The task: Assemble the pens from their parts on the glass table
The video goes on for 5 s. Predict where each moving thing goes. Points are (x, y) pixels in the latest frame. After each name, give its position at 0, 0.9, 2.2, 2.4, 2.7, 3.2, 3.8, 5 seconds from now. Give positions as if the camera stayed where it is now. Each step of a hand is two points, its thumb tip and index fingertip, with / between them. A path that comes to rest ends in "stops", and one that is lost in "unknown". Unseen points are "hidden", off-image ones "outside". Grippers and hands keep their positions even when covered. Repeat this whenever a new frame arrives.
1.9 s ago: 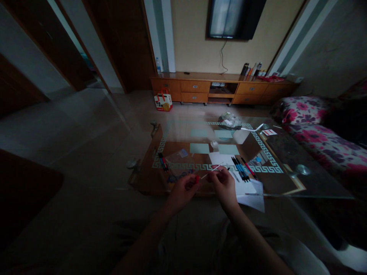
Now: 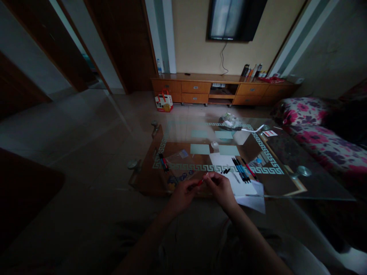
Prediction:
thin white ink refill: (204, 179) (204, 177) (195, 176) (196, 176) (197, 176) (197, 177) stops
left hand: (201, 187)/(205, 185) (202, 192)/(205, 187) (198, 187)/(198, 173) (199, 187)/(198, 174) (199, 188)/(198, 174) (199, 188)/(199, 175) (199, 188)/(198, 175) (200, 191)/(201, 176)
right hand: (206, 177)/(205, 180) (204, 179)/(204, 182) (211, 177)/(210, 174) (219, 181)/(217, 173) (220, 181)/(217, 172) (221, 179)/(217, 173) (221, 179)/(217, 175) (212, 175)/(210, 173)

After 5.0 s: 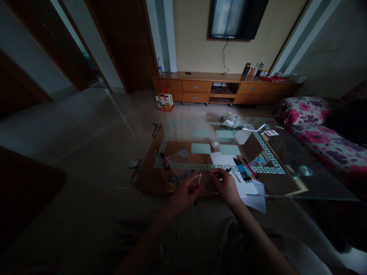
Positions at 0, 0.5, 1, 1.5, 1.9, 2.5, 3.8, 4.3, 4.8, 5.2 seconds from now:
left hand: (201, 190)/(202, 176) (203, 195)/(205, 180) (202, 195)/(205, 180) (201, 195)/(204, 180) (202, 192)/(206, 186) (201, 190)/(206, 184) stops
right hand: (213, 174)/(211, 173) (210, 173)/(208, 171) (209, 174)/(207, 172) (207, 176)/(206, 172) (206, 177)/(205, 173) (206, 178)/(208, 167) (232, 170)/(231, 162) (221, 177)/(228, 165) (224, 174)/(232, 162) (228, 166)/(226, 161)

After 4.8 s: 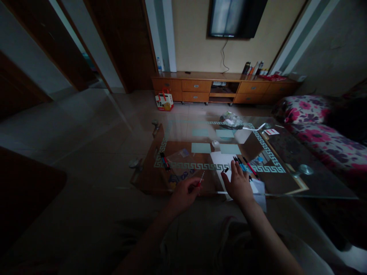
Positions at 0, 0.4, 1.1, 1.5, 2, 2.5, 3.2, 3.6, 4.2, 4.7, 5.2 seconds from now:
black pen grip section: (226, 167) (224, 166) (212, 172) (210, 175) (208, 178) (204, 181) stops
right hand: (224, 173)/(233, 161) (228, 165)/(227, 160) (216, 171)/(216, 163) (215, 172)/(215, 164) (212, 175)/(212, 167) (208, 180)/(207, 173) (208, 180)/(207, 178) (207, 180)/(209, 183) stops

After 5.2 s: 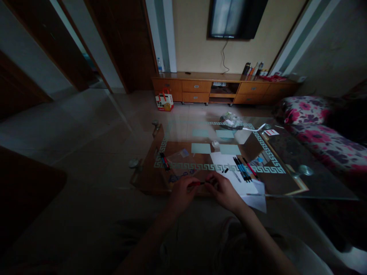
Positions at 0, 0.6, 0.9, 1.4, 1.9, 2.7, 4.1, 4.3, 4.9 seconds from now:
small black pen tip piece: (225, 170) (225, 170) (225, 170) (225, 170) (225, 170) (225, 170) (219, 167) stops
right hand: (207, 183)/(207, 182) (207, 181)/(208, 186) (206, 182)/(207, 186) (206, 183)/(208, 188) (204, 185)/(207, 188) (212, 178)/(223, 166) (218, 170)/(219, 163) stops

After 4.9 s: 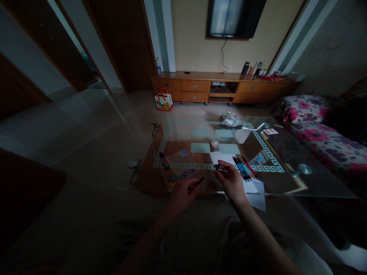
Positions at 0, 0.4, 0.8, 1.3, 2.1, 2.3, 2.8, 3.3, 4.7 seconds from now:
small black pen tip piece: (217, 167) (215, 167) (212, 170) (210, 173) (208, 175) (208, 175) (208, 175) (207, 177) (205, 181)
right hand: (216, 171)/(219, 162) (215, 172)/(218, 164) (217, 170)/(217, 168) (217, 170)/(215, 169) (213, 173)/(213, 170) (213, 173)/(213, 170) (213, 173)/(212, 170) (212, 174)/(211, 171) (205, 181)/(205, 176)

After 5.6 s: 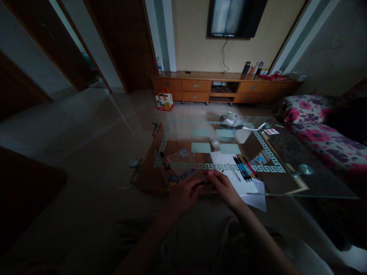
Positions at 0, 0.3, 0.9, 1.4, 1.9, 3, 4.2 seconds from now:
red pen barrel: (198, 185) (199, 186) (199, 184) (198, 181) (196, 180) stops
black pen grip section: (203, 183) (204, 184) (203, 183) (201, 181) (200, 178) (198, 173) (200, 176)
left hand: (202, 186)/(205, 183) (200, 188)/(203, 185) (200, 187)/(203, 186) (199, 184)/(202, 180) (198, 182)/(202, 178) (195, 180)/(198, 177) (193, 181)/(199, 176)
right hand: (210, 173)/(205, 175) (210, 174)/(205, 177) (210, 173)/(205, 177) (208, 179)/(205, 184) (215, 181)/(218, 173) (216, 180)/(219, 170) (210, 175)/(209, 172)

